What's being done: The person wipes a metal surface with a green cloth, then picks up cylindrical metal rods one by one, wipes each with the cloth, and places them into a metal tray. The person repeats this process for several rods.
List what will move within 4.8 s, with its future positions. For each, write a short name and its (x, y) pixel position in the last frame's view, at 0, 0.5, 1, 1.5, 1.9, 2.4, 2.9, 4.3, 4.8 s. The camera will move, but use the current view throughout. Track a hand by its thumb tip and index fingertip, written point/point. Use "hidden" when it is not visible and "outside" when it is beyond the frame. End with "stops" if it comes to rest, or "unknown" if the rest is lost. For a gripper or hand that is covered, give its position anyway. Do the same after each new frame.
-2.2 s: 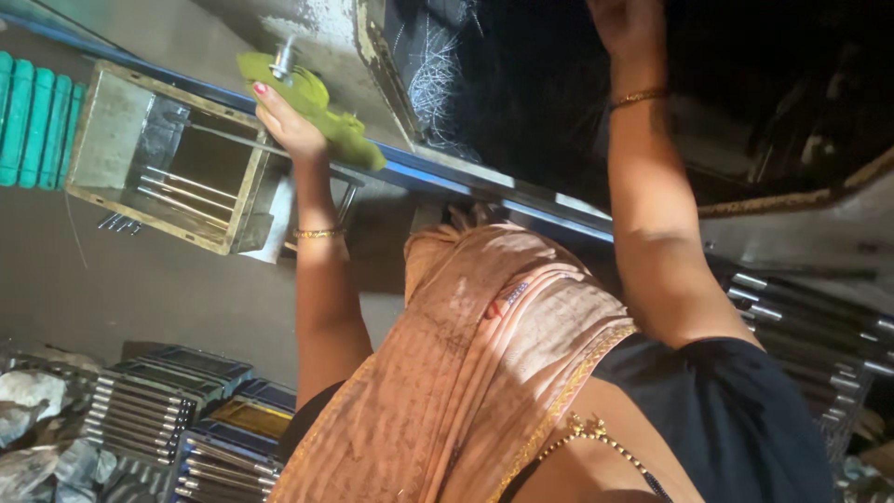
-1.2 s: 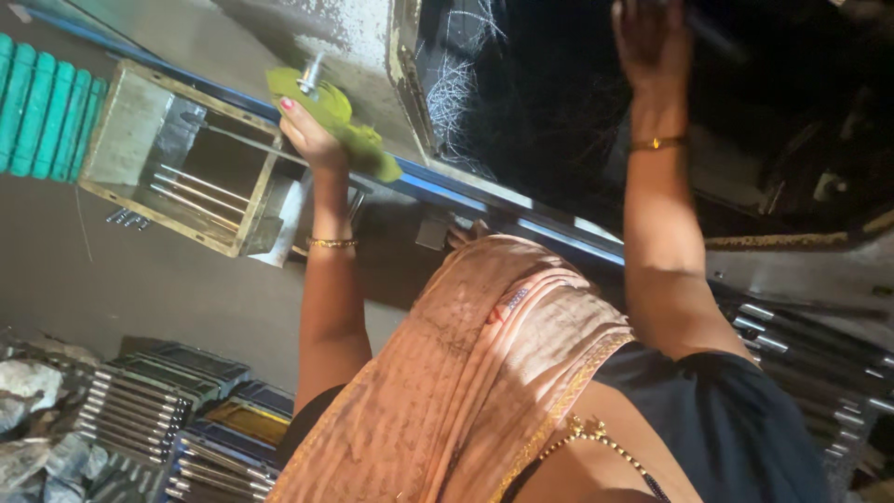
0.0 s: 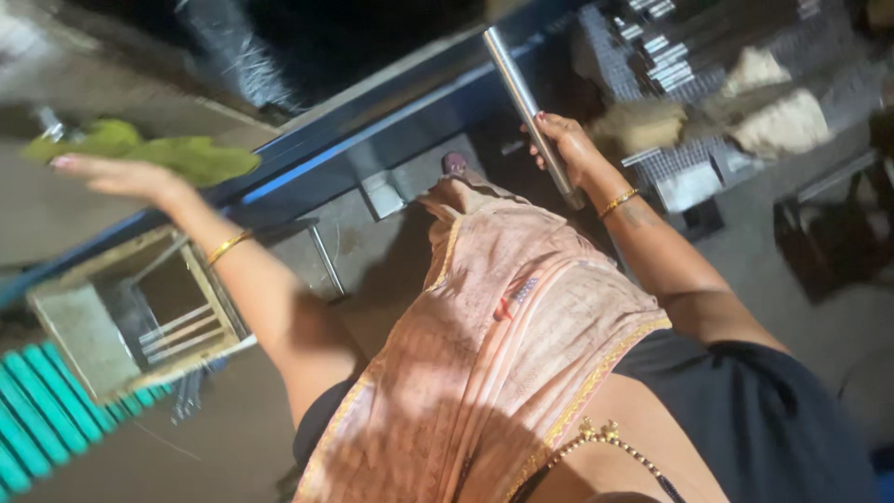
green cloth: (147, 151) (135, 161) (219, 204) (488, 142) (543, 157) (610, 182) (645, 149) (741, 91) (573, 81)
shiny steel rod: (534, 117) (632, 144) (701, 109) (680, 111) (683, 98) stops
dark steel rod with bright ends: hidden hidden hidden hidden hidden hidden hidden (773, 84) (572, 80)
left hand: (32, 159)/outside (12, 173)/(17, 173) (181, 213)/(175, 206) (474, 101)/(477, 135) (572, 139)/(557, 147) (543, 150)/(537, 155) (547, 149)/(542, 153) (521, 160)/(526, 154) (524, 172)/(511, 143)
right hand: (538, 115)/(525, 128) (615, 144)/(610, 134) (650, 119)/(689, 105) (627, 120)/(675, 99) (541, 168)/(562, 126) (644, 174)/(616, 159) (636, 159)/(661, 118) (779, 88)/(779, 61) (599, 87)/(583, 44)

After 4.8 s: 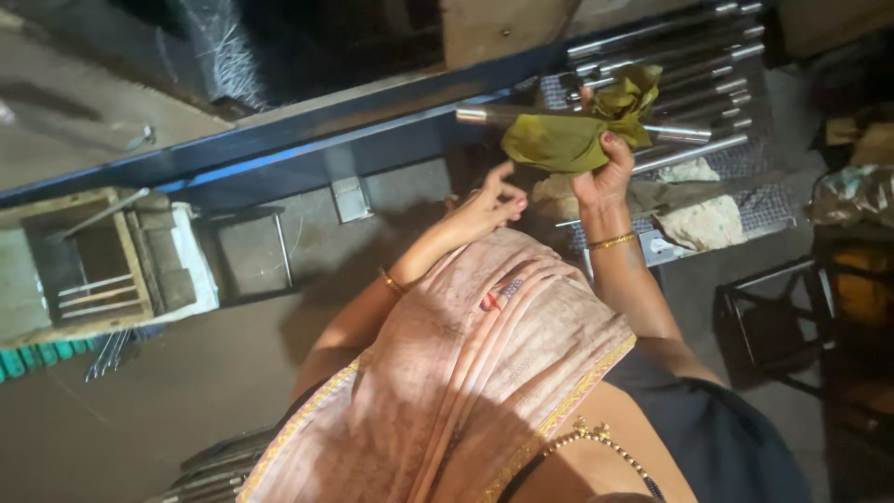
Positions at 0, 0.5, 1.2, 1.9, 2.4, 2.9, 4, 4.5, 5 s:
green cloth: (584, 126) (535, 119) (504, 106) outside outside outside outside outside (430, 37)
dark steel rod with bright ends: (583, 124) (520, 121) (487, 115) outside outside outside outside outside hidden
left hand: (520, 202)/(515, 172) (502, 152)/(509, 155) (482, 144)/(471, 122) (198, 188)/(198, 187) (128, 180)/(69, 182) (142, 210)/(89, 222) (147, 209)/(86, 218) (116, 194)/(57, 197) (93, 156)/(60, 156)
right hand: (606, 137)/(600, 93) (545, 129)/(533, 87) (526, 92)/(494, 82) outside outside outside outside outside (409, 16)/(403, 3)

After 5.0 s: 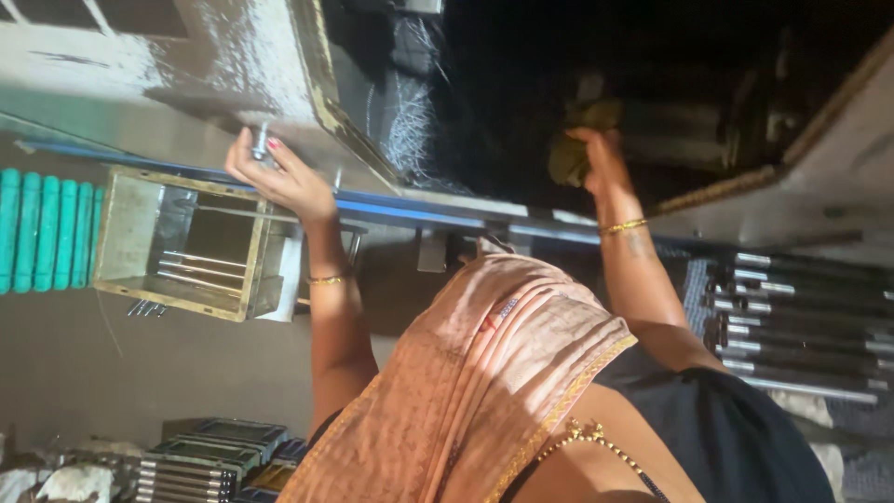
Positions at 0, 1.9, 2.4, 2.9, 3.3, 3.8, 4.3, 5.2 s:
green cloth: (581, 142) hidden hidden (863, 70) (843, 141) (853, 174) (853, 183) (852, 183)
left hand: (269, 141)/(245, 131) (284, 65)/(272, 59) (281, 66)/(267, 59) (274, 82)/(261, 77) (260, 101)/(249, 97) (264, 120)/(251, 115) stops

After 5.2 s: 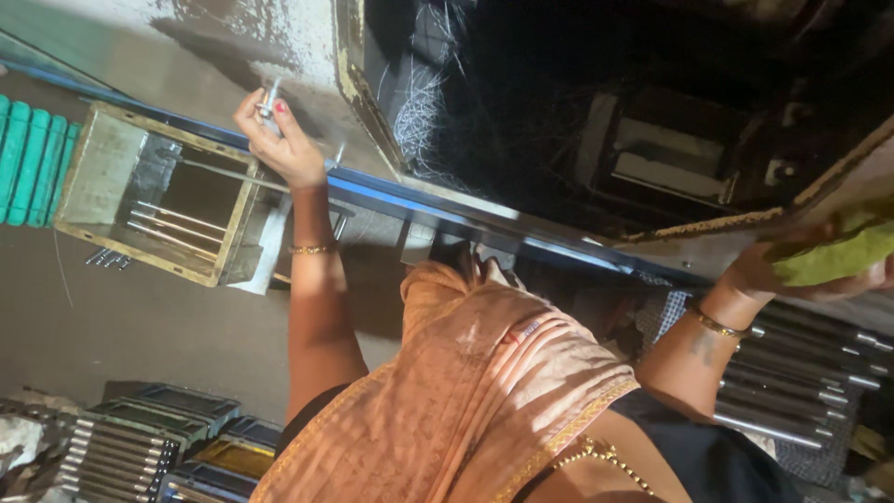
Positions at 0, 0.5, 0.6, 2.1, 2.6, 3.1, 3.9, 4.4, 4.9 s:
green cloth: (835, 251) (829, 228) (829, 219) hidden (828, 165) (819, 182) (810, 188) (814, 182) (793, 168)
sliding machine door with handle: (203, 67) (203, 67) (203, 67) (203, 67) (256, 67) (324, 64) (447, 74) (466, 81) (446, 114)
left hand: (275, 101)/(262, 91) (270, 83)/(257, 75) (269, 78)/(256, 70) (255, 30)/(248, 27) (293, 35)/(284, 36) (415, 107)/(397, 97) (578, 177)/(565, 161) (609, 179)/(597, 167) (584, 197)/(583, 162)
right hand: (832, 231)/(875, 254) (818, 201)/(854, 206) (820, 191)/(855, 199) unknown

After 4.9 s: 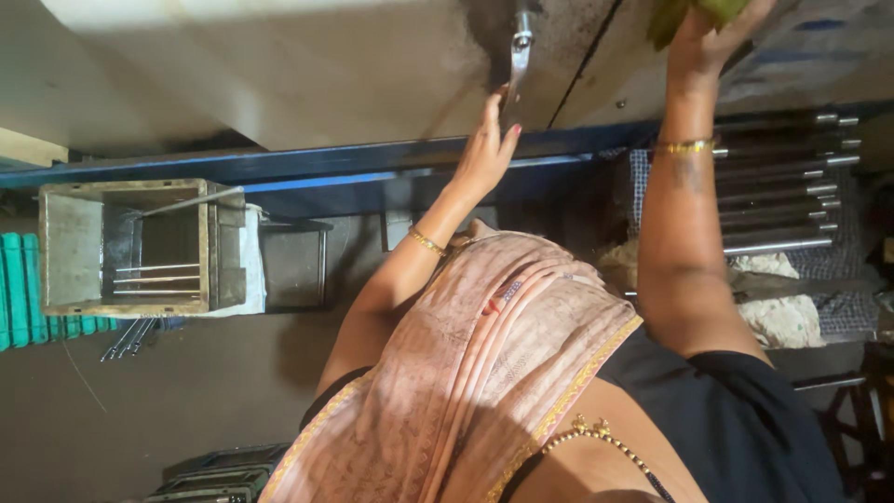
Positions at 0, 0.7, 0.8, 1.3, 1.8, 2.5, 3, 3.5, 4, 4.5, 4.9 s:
green cloth: (691, 17) (573, 200) (579, 211) (554, 208) (588, 201) (617, 198) (694, 209) (679, 192) (653, 195) (602, 221) (600, 223)
left hand: (516, 124)/(502, 92) (515, 215)/(513, 200) (526, 227)/(524, 210) (518, 204)/(510, 156) (551, 184)/(555, 125) (610, 167)/(616, 108) (637, 168)/(661, 127) (612, 164)/(615, 159) (607, 173)/(622, 156) (589, 174)/(626, 189) (584, 175)/(618, 199)
right hand: outside (643, 178)/(585, 155) (642, 193)/(587, 171) (616, 212)/(596, 192) (632, 232)/(631, 194) (669, 212)/(657, 189) (816, 195)/(804, 181) (757, 177)/(731, 171) (663, 194)/(662, 173) unknown

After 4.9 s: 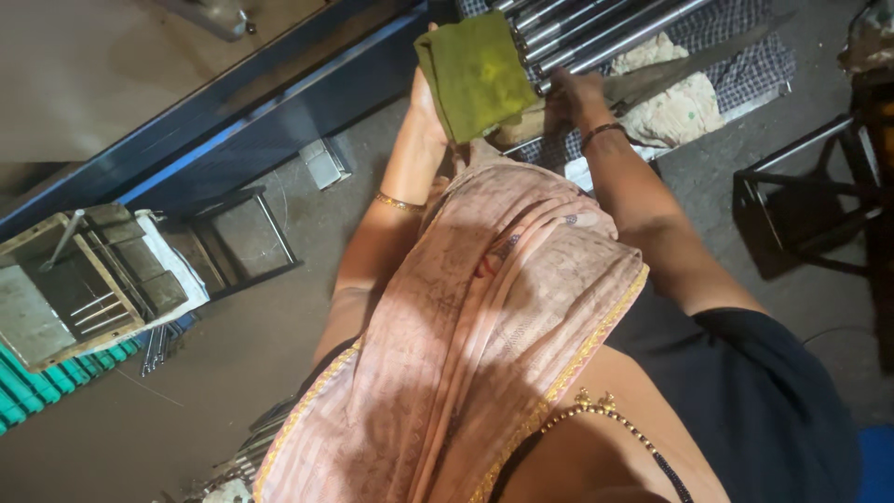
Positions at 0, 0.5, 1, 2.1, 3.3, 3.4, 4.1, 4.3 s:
green cloth: (475, 75) (480, 64) (472, 27) outside hidden hidden outside outside
shiny steel rod: (626, 42) (625, 42) (667, 20) (276, 72) (350, 60) (360, 48) (304, 52) (385, 17)
left hand: (431, 25)/(482, 36) (433, 14)/(488, 21) outside outside unknown
right hand: (546, 65)/(549, 71) (557, 50)/(557, 53) (617, 76)/(624, 78) (513, 102)/(523, 85) (552, 140)/(557, 120) (556, 139)/(562, 119) outside outside

